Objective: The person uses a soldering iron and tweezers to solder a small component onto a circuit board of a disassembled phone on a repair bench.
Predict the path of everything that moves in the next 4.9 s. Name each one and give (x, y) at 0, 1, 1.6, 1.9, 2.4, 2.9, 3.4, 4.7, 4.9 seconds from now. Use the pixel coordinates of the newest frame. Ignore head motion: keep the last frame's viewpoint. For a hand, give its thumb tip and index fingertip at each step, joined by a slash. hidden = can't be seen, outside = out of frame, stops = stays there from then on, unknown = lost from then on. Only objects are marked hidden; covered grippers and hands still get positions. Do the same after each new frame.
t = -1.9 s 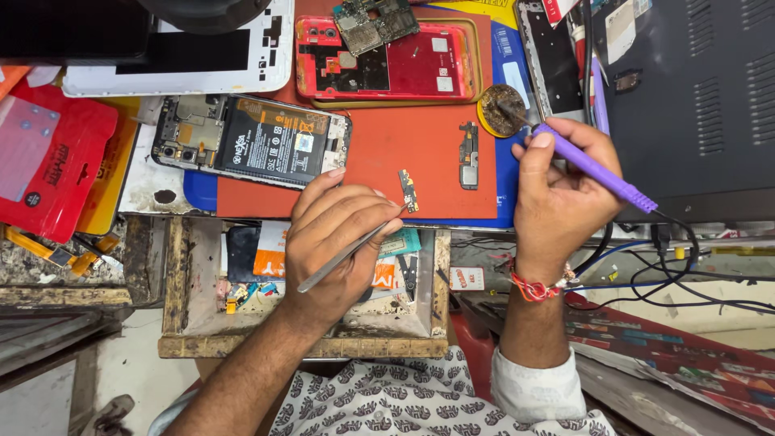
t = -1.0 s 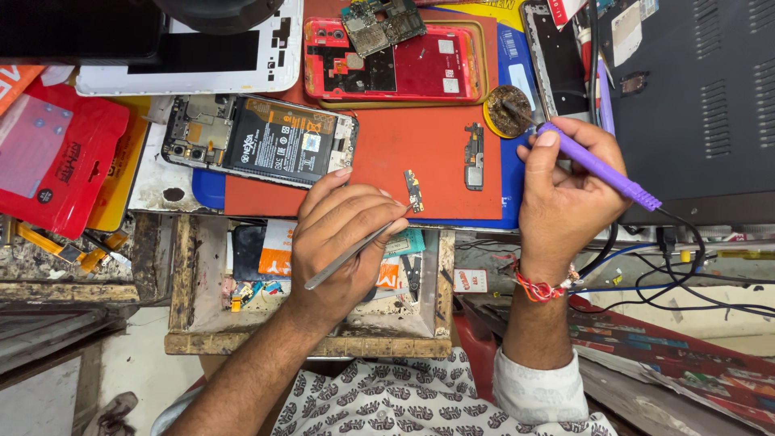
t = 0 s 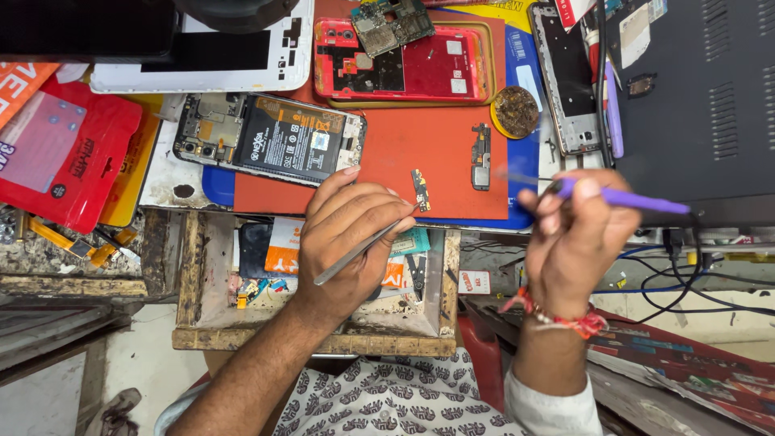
purple soldering iron: (599, 194) (527, 255) (523, 244) (524, 242) stops
right hand: (588, 179)/(566, 187) (493, 248)/(503, 238) (487, 224)/(494, 217) stops

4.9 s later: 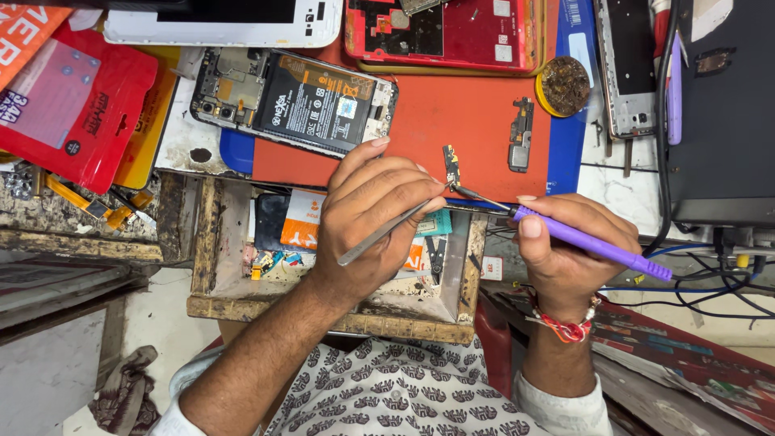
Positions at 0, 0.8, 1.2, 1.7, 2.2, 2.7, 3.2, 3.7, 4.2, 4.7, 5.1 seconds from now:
purple soldering iron: (563, 233) (564, 234) (563, 232) (568, 231) (647, 148) (643, 143) (645, 143) (650, 149) (647, 199) (577, 232) (571, 230)
right hand: (523, 208)/(530, 203) (524, 208)/(530, 203) (523, 208)/(529, 202) (534, 208)/(537, 197) (622, 110)/(632, 107) (614, 108)/(627, 102) (616, 108)/(628, 103) (622, 116)/(637, 110) (665, 188)/(622, 199) (535, 212)/(542, 201) (528, 208)/(535, 200)

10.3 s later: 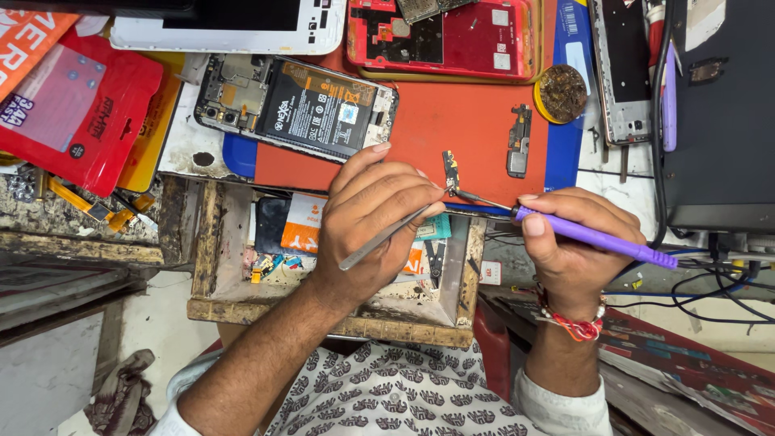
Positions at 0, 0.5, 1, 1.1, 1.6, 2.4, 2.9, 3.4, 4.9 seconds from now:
purple soldering iron: (567, 229) (566, 229) (568, 233) (570, 232) (562, 222) (603, 252) (595, 237) (586, 237) (635, 238)
metal tweezers: (391, 229) (393, 228) (395, 234) (400, 234) (394, 229) (414, 243) (404, 227) stops
left hand: (438, 206)/(438, 195) (441, 206)/(439, 195) (441, 208)/(442, 202) (442, 213)/(441, 205) (432, 215)/(429, 209) (460, 223)/(463, 216) (457, 209)/(458, 197) stops
right hand: (526, 205)/(531, 200) (526, 207)/(531, 200) (529, 212)/(535, 204) (529, 214)/(536, 205) (529, 208)/(535, 190) (580, 242)/(576, 219) (554, 225)/(560, 210) (541, 223)/(550, 209) (605, 219)/(609, 196)

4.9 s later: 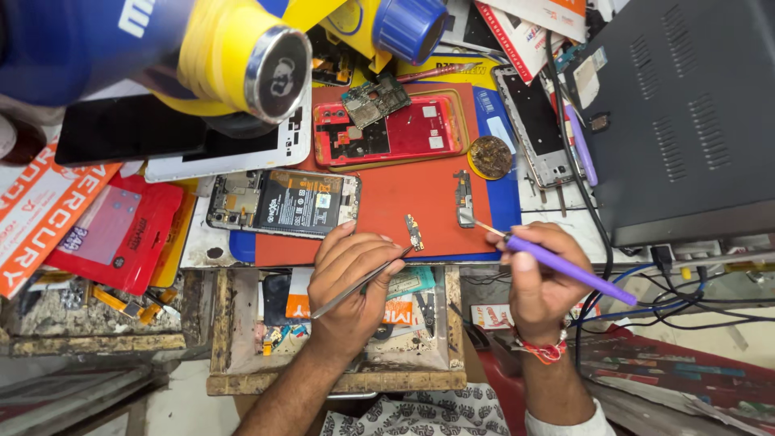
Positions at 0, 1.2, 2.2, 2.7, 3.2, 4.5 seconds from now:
purple soldering iron: (552, 260) (567, 435) (585, 240) (591, 264) (597, 261) (550, 197)
metal tweezers: (360, 283) (360, 286) (350, 297) hidden hidden (351, 306)
left hand: (403, 261)/(399, 253) (398, 268)/(396, 258) (395, 276)/(396, 261) unknown
right hand: (524, 249)/(524, 230) (543, 415)/(544, 417) (564, 220)/(567, 208) (577, 244)/(589, 230) (580, 243)/(586, 229) (523, 189)/(533, 175)

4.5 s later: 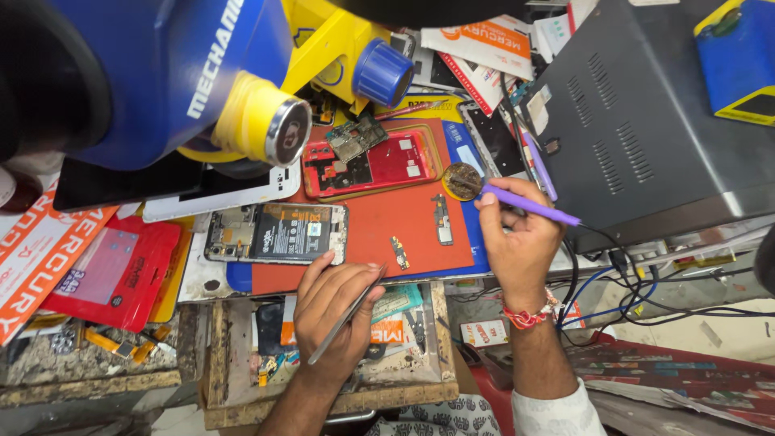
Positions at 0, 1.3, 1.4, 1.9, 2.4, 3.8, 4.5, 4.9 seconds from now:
purple soldering iron: (515, 201) (501, 260) (520, 247) (514, 213) (457, 288) (529, 231) (503, 255) (501, 246)
metal tweezers: (345, 317) (372, 280) (376, 270) (360, 294) (367, 312) (357, 294) (374, 260) (376, 246)
left hand: (382, 286)/(375, 272) (397, 268)/(396, 256) (399, 264)/(400, 253) (396, 274)/(390, 266) (399, 286)/(391, 272) (390, 265)/(383, 253) (400, 243)/(398, 236) (407, 240)/(405, 233)
right hand: (491, 196)/(498, 183) (482, 252)/(483, 228) (499, 241)/(498, 216) (497, 205)/(496, 192) (438, 263)/(431, 254) (512, 227)/(514, 216) (483, 245)/(485, 230) (487, 245)/(495, 222)

